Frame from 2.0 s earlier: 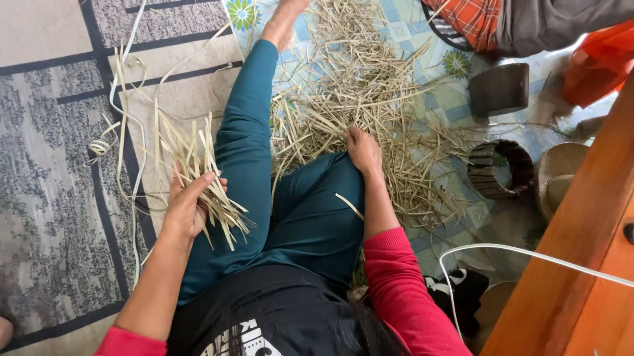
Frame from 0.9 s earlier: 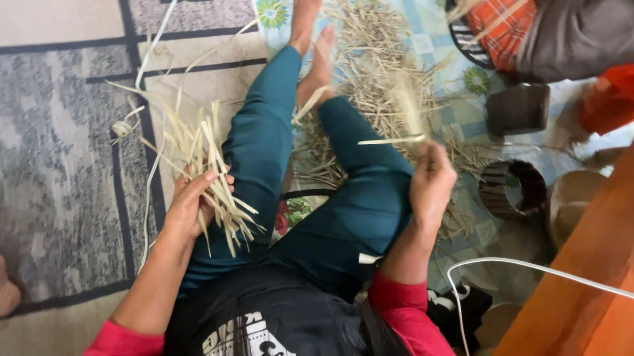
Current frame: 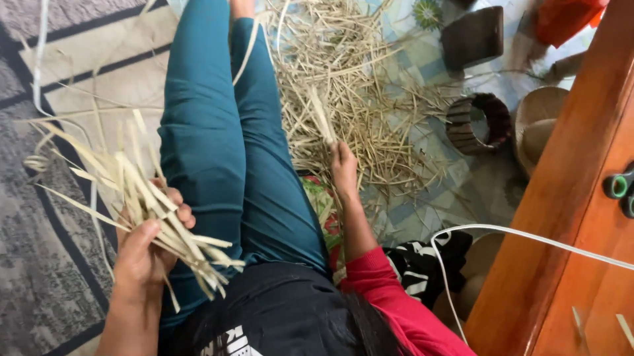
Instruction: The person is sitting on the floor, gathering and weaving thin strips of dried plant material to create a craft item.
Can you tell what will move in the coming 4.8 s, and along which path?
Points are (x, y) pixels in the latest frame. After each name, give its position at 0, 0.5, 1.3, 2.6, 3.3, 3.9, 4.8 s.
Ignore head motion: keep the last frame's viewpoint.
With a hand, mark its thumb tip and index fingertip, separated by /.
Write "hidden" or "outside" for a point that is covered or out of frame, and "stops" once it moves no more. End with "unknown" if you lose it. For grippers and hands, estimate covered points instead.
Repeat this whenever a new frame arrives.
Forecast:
partly woven bundle of dried strips: (151, 210) (151, 192) (137, 197) (141, 197) (148, 201) (150, 196) (159, 202)
single pale dried strip: hidden hidden hidden hidden hidden (325, 115) (168, 211)
left hand: (157, 222)/(156, 181) (161, 194)/(147, 172) (131, 194)/(140, 181) (143, 196)/(135, 176) (144, 193)/(145, 176) (148, 193)/(149, 178) (173, 210)/(166, 187)
right hand: (335, 148)/(331, 143) (337, 168)/(341, 155) (356, 160)/(368, 149) (378, 120)/(382, 119) (351, 126)/(350, 122) (324, 126)/(320, 119) (192, 201)/(183, 197)

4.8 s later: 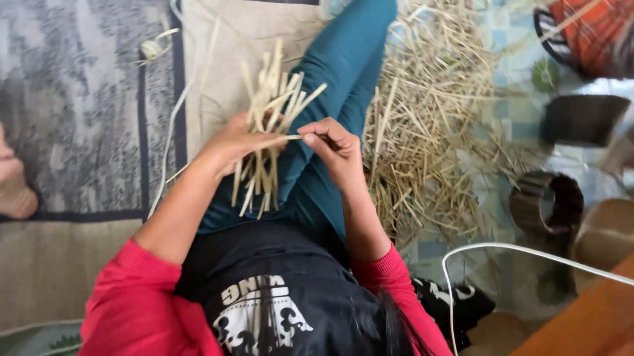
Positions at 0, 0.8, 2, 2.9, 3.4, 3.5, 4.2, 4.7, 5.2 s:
partly woven bundle of dried strips: (267, 129) (260, 134) (271, 134) (266, 153) (275, 145) (273, 144) (267, 138) (267, 132) (271, 131)
single pale dried strip: (282, 137) (225, 128) (231, 129) (234, 146) (234, 135) (233, 129) (264, 136) hidden hidden
left hand: (279, 141)/(276, 119) (274, 143)/(269, 122) (271, 139)/(276, 109) (282, 176)/(272, 106) (278, 169)/(241, 104) (259, 165)/(229, 126) (264, 143)/(258, 133) (264, 134)/(264, 130) (266, 133)/(264, 125)
right hand: (305, 138)/(300, 132) (274, 143)/(276, 141) (273, 148)/(279, 136) (279, 161)/(279, 157) (276, 151)/(280, 154) (276, 148)/(279, 150) (271, 145)/(272, 143) (272, 136)/(278, 133) (278, 139)/(280, 127)

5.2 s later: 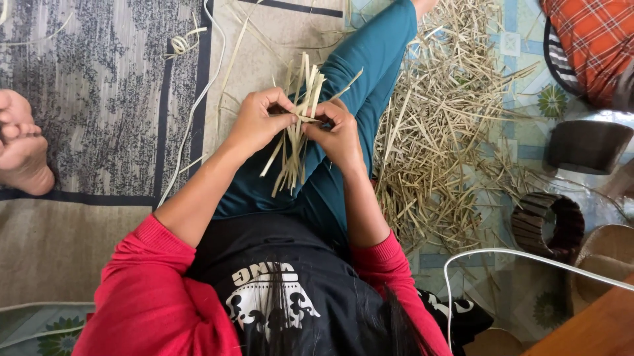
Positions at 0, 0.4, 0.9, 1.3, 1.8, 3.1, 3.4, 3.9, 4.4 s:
left hand: (294, 120)/(294, 112) (299, 115)/(297, 109) (301, 118)/(294, 112) (301, 121)/(296, 115) (302, 123)/(297, 119) (302, 114)/(294, 120) (307, 126)/(295, 120) (301, 115)/(298, 115) (305, 119)/(302, 115)
right hand: (306, 127)/(309, 115) (306, 113)/(307, 110) (314, 114)/(319, 105) (308, 120)/(312, 112) (302, 120)/(305, 116) (305, 123)/(313, 108) (307, 117)/(311, 114) (311, 119)/(307, 116) (314, 108)/(322, 107)

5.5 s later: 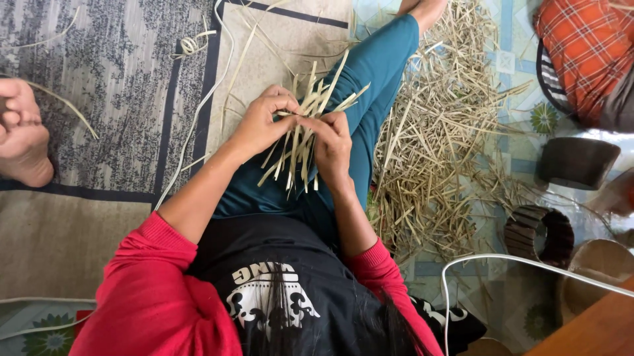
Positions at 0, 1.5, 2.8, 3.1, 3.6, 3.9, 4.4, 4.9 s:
left hand: (299, 122)/(299, 116) (299, 121)/(303, 116) (289, 116)/(299, 107) (292, 127)/(299, 112) (291, 117)/(290, 111) (288, 119)/(289, 116) (293, 109)/(291, 109) (292, 106)/(293, 110)
right hand: (316, 120)/(298, 117) (302, 123)/(306, 123) (303, 119)/(289, 116) (303, 121)/(295, 117) (296, 118)/(286, 121) (300, 117)/(286, 120) (306, 117)/(285, 121) (307, 117)/(289, 120)

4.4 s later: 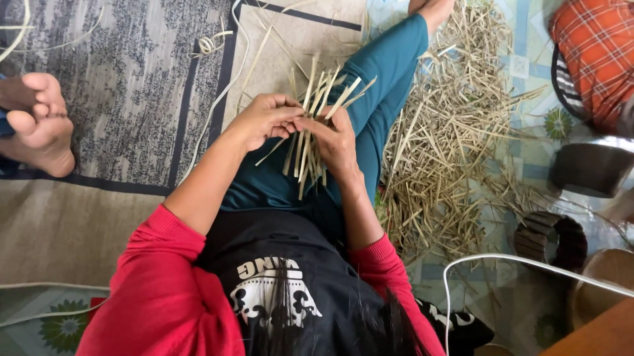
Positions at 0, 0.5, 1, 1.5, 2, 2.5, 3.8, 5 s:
partly woven bundle of dried strips: (311, 119) (314, 120) (318, 117) (320, 124) stops
left hand: (301, 111)/(300, 110) (301, 107)/(302, 111) (307, 115)/(309, 115) (314, 120)/(312, 121) (322, 130)/(319, 115) (307, 116)/(315, 117) (318, 126)/(315, 118) (312, 122)/(304, 116)
right hand: (314, 118)/(293, 121) (315, 118)/(298, 121) (319, 124)/(319, 114) (310, 126)/(337, 123) (319, 135)/(335, 119) (327, 131)/(337, 121) (328, 128)/(326, 132) (317, 127)/(322, 124)

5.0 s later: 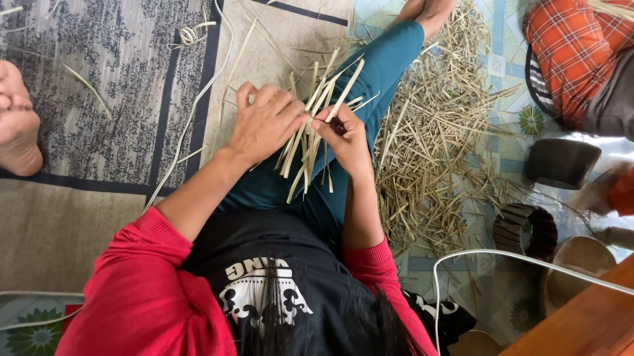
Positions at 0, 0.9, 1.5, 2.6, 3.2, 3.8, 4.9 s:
left hand: (308, 115)/(299, 109) (316, 127)/(306, 122) (315, 123)/(307, 125) (317, 128)/(313, 133) (316, 128)/(311, 134) (312, 136)/(313, 136) (309, 125)/(310, 129)
right hand: (313, 121)/(317, 118) (321, 130)/(333, 116) (318, 126)/(320, 124) (321, 122)/(321, 119) (318, 133)/(317, 133) (320, 132)/(327, 135) (316, 133)/(320, 123)

